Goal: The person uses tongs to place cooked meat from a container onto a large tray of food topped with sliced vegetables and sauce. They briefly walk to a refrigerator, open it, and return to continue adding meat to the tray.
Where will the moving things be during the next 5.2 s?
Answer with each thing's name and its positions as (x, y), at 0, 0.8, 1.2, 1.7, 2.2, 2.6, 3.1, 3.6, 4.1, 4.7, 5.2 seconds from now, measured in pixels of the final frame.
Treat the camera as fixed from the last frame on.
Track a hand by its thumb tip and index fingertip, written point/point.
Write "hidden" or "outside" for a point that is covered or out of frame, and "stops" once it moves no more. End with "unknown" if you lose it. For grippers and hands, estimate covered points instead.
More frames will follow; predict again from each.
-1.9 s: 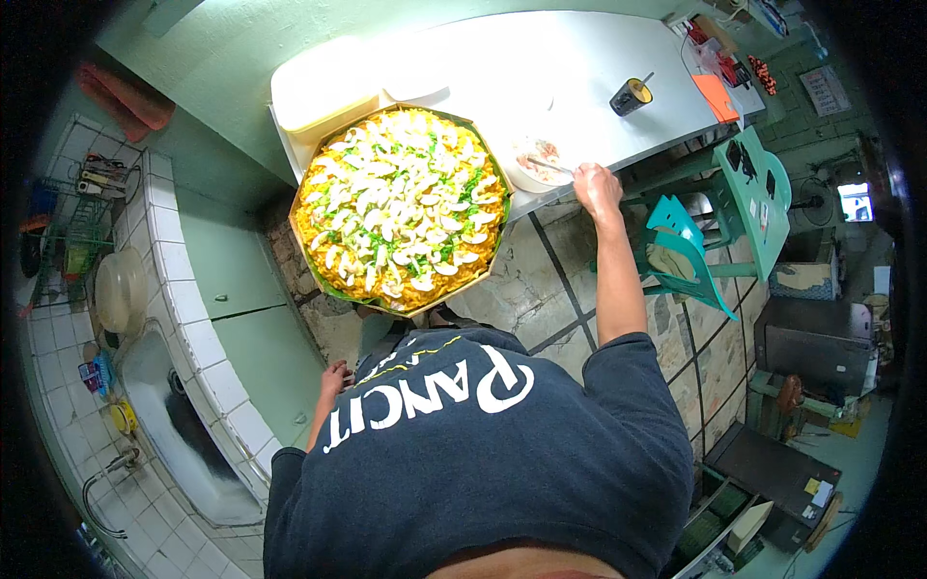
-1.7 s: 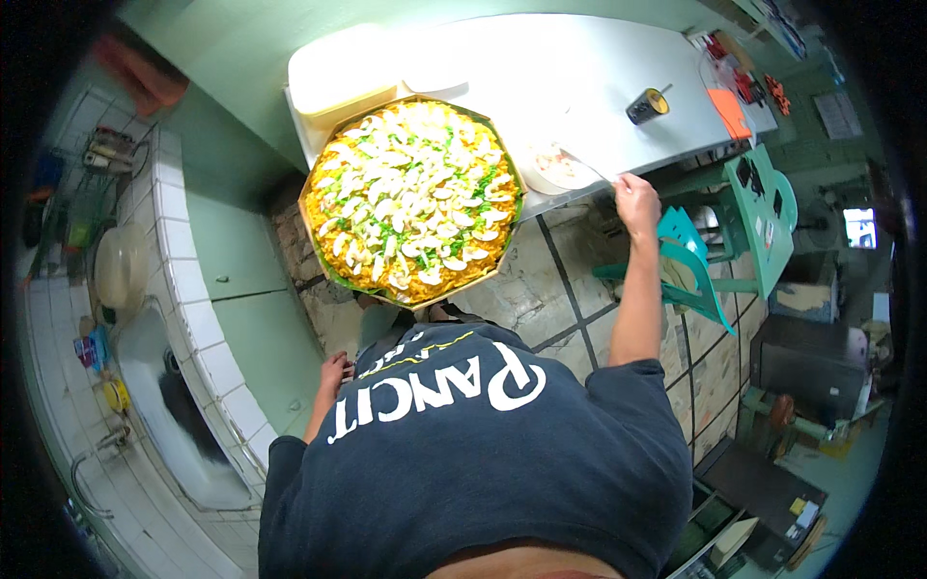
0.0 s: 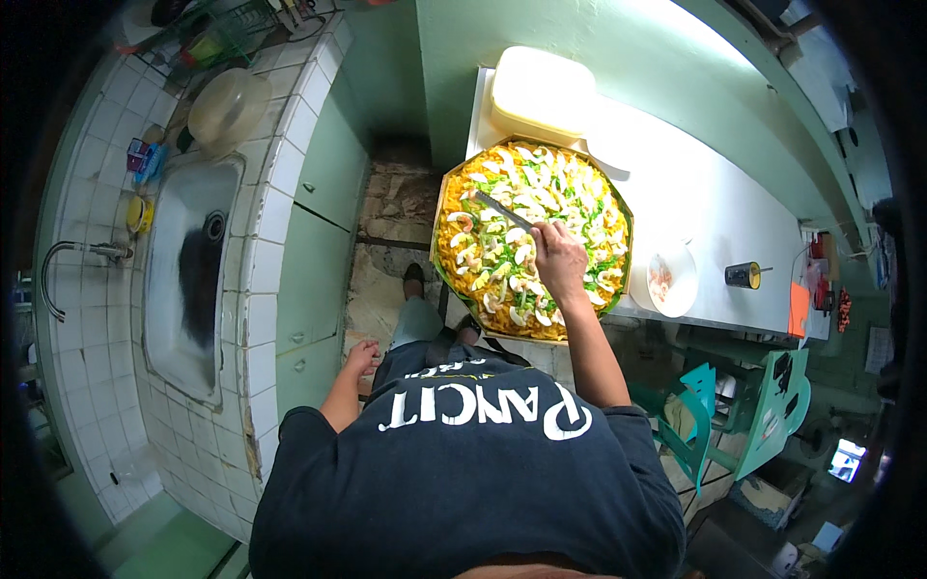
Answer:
metal tongs: (508, 214) (678, 284) (675, 282) (670, 278) (676, 282) (656, 306) (622, 309) (612, 256) (592, 270) (611, 275) (679, 286)
left hand: (376, 346)/(378, 342) (385, 317)/(387, 314) (378, 315)/(380, 312) (382, 318)/(384, 314) (379, 331)/(381, 327) (378, 326)/(381, 323) (370, 322)/(379, 324) (375, 329)/(377, 336) (368, 332)/(368, 342) (367, 333)/(370, 338) (370, 322)/(375, 322)
right hand: (533, 229)/(536, 229) (691, 307)/(691, 312) (683, 300)/(685, 305) (687, 294)/(689, 289) (696, 316)/(695, 313) (675, 339)/(674, 335) (644, 339)/(643, 334) (641, 284)/(640, 283) (624, 291)/(622, 292) (643, 303)/(640, 303) (692, 304)/(691, 312)

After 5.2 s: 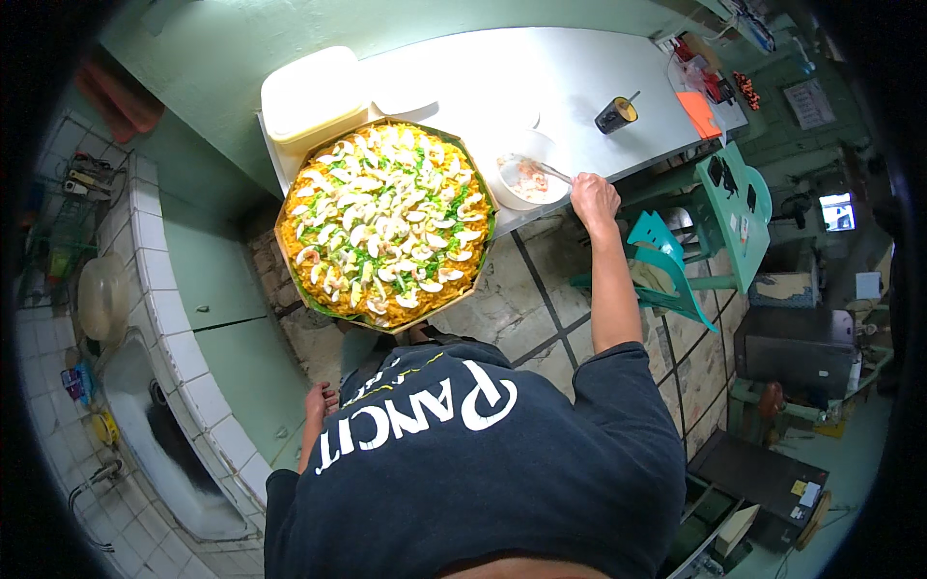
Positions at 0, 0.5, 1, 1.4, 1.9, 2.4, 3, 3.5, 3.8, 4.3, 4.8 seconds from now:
metal tongs: (550, 171) (551, 169) (525, 167) (452, 241) (445, 246) (564, 175) (556, 173) (411, 261) (431, 245) (429, 250) (415, 260)
left hand: (322, 384)/(327, 381) (332, 386)/(333, 383) (332, 382)/(336, 381) (330, 387)/(334, 385) (332, 388)/(337, 386) (332, 380)/(336, 379) (336, 386)/(338, 383) (336, 373)/(341, 372) (335, 384)/(339, 381) (295, 359)/(293, 360) (374, 262)/(366, 262)
right hand: (575, 178)/(581, 185) (572, 176)/(577, 178) (560, 192)/(556, 191) (490, 242)/(492, 242) (480, 249)/(484, 250) (593, 181)/(596, 187) (581, 181)/(585, 187) (453, 258)/(453, 256) (473, 243)/(472, 241) (465, 255)/(467, 251) (452, 261)/(455, 261)

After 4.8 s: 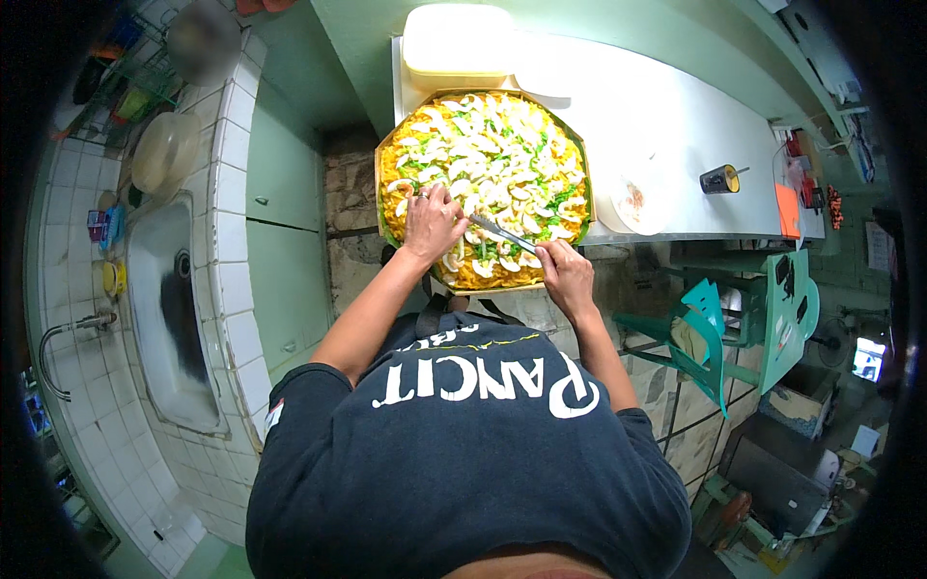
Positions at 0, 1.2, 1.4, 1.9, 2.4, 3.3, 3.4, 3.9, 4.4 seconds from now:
metal tongs: (505, 234) (669, 213) (654, 215) (649, 211) (618, 169) (453, 157) (449, 157) (452, 150) (471, 139)
left hand: (463, 221)/(456, 217) (323, 323)/(326, 332) (320, 312)/(321, 319) (320, 314)/(313, 307) (342, 314)/(339, 308) (347, 338)/(345, 334) (347, 330)/(344, 326) (349, 341)/(347, 336) (353, 333)/(352, 329)
right hand: (540, 249)/(542, 250) (687, 236)/(688, 239) (675, 231)/(677, 236) (671, 219)/(672, 226) (650, 196)/(648, 198) (483, 160)/(493, 161) (477, 161)/(487, 162) (481, 157)/(490, 159) (509, 144)/(510, 148)

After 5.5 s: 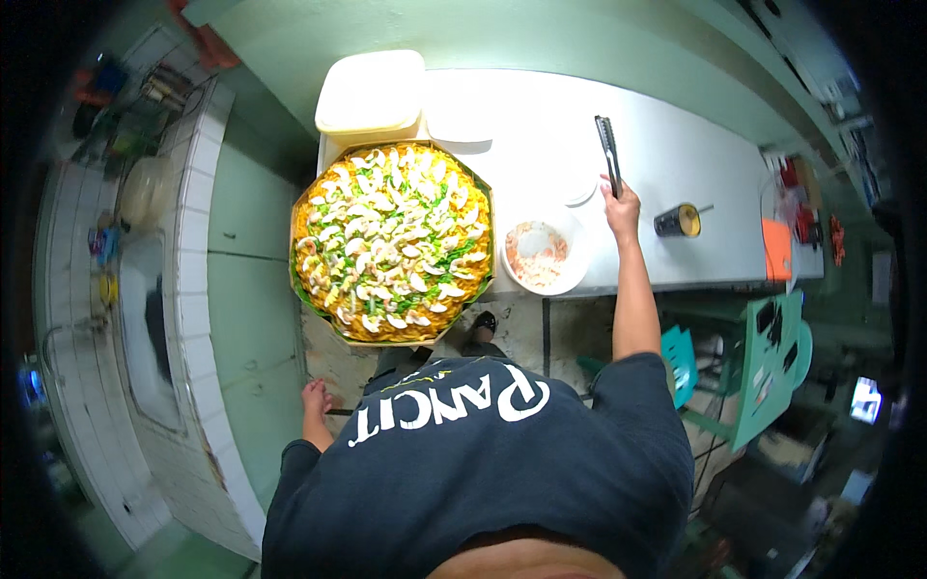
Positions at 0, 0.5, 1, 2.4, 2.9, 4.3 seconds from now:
metal tongs: (610, 156) (558, 252) (560, 243) (565, 175) (714, 154) (650, 342)
round white tub of shrimp: (545, 252) (545, 252) (545, 252) (545, 252) (545, 252) (595, 356)
round white plastic lid: (563, 174) (563, 174) (563, 174) (561, 170) (630, 167) (590, 340)
left hand: (321, 382)/(320, 378) (358, 398)/(359, 395) (363, 391)/(363, 387) (312, 402)/(309, 397) (339, 247)/(331, 232) (591, 313)/(586, 294)
right hand: (600, 189)/(605, 184) (581, 265)/(585, 265) (590, 260)/(589, 256) (586, 198)/(587, 185) (675, 168)/(670, 167) (626, 359)/(625, 362)

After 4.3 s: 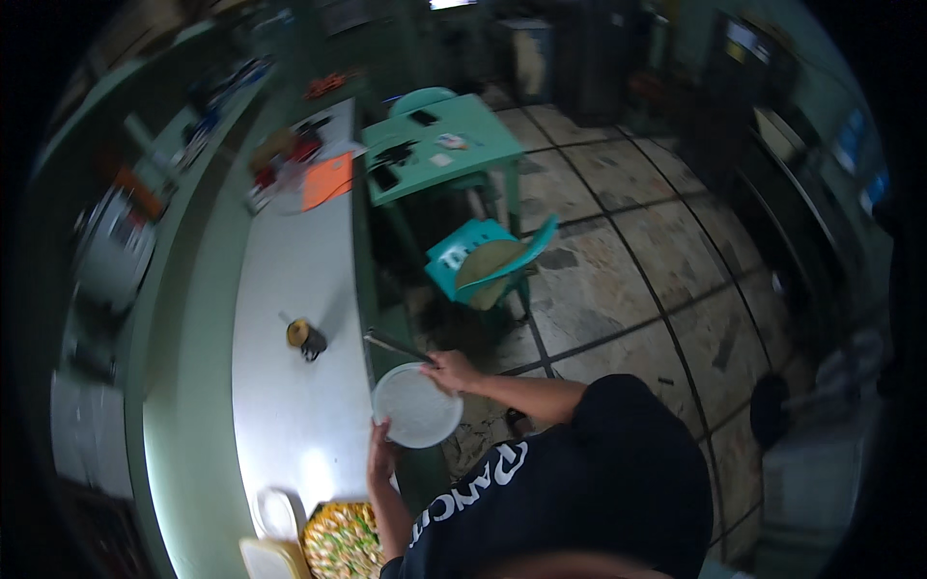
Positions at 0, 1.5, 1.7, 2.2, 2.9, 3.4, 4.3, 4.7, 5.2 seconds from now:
metal tongs: (401, 349) (719, 290) (716, 278) (697, 134) (690, 65) (702, 68) (729, 75) stops
round white tub of shrimp: (417, 410) (639, 129) (648, 129) (645, 99) (653, 75) (677, 77) (691, 104) (708, 114) hidden
round white plastic lid: (417, 404) (628, 135) (639, 138) (637, 108) (650, 82) (678, 84) (694, 112) (712, 121) hidden
gray lower refrigerator door: hidden (722, 125) (722, 125) (722, 125) (722, 125) (739, 128) (736, 141) (736, 153) (727, 153)
left hand: (384, 421)/(381, 415) (625, 126)/(617, 138) (638, 126)/(628, 134) (638, 99)/(628, 106) (646, 70)/(641, 78) (672, 71)/(668, 78) (688, 98)/(689, 106) (709, 107)/(701, 115) (720, 114)/(718, 121)
right hand: (421, 371)/(429, 364) (715, 301)/(716, 306) (712, 285)/(713, 290) (699, 138)/(701, 144) (692, 70)/(694, 74) (702, 71)/(704, 73) (722, 74)/(724, 81) (724, 78)/(725, 86) (721, 82)/(720, 86)

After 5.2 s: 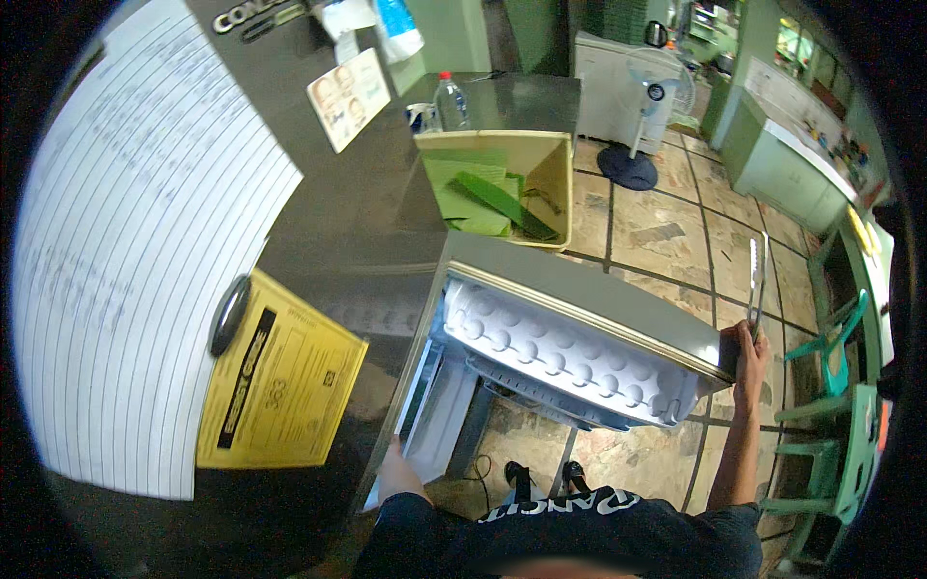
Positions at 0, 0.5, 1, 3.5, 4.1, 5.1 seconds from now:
metal tongs: (758, 289) (748, 284) (734, 398) (843, 283) (869, 249) (871, 238)
rectangular yellow-rimmed container lid: hidden hidden hidden (873, 233) (873, 233) (859, 205)
gray lower refrigerator door: (579, 333) (541, 333) (520, 410) hidden hidden hidden
left hand: (370, 425)/(382, 424) (462, 449)/(462, 454) (583, 481)/(574, 483) unknown
right hand: (745, 324)/(736, 328) (733, 325)/(718, 326) (742, 426)/(729, 438) (841, 277)/(838, 286) (864, 245)/(863, 243) (873, 239)/(873, 242)

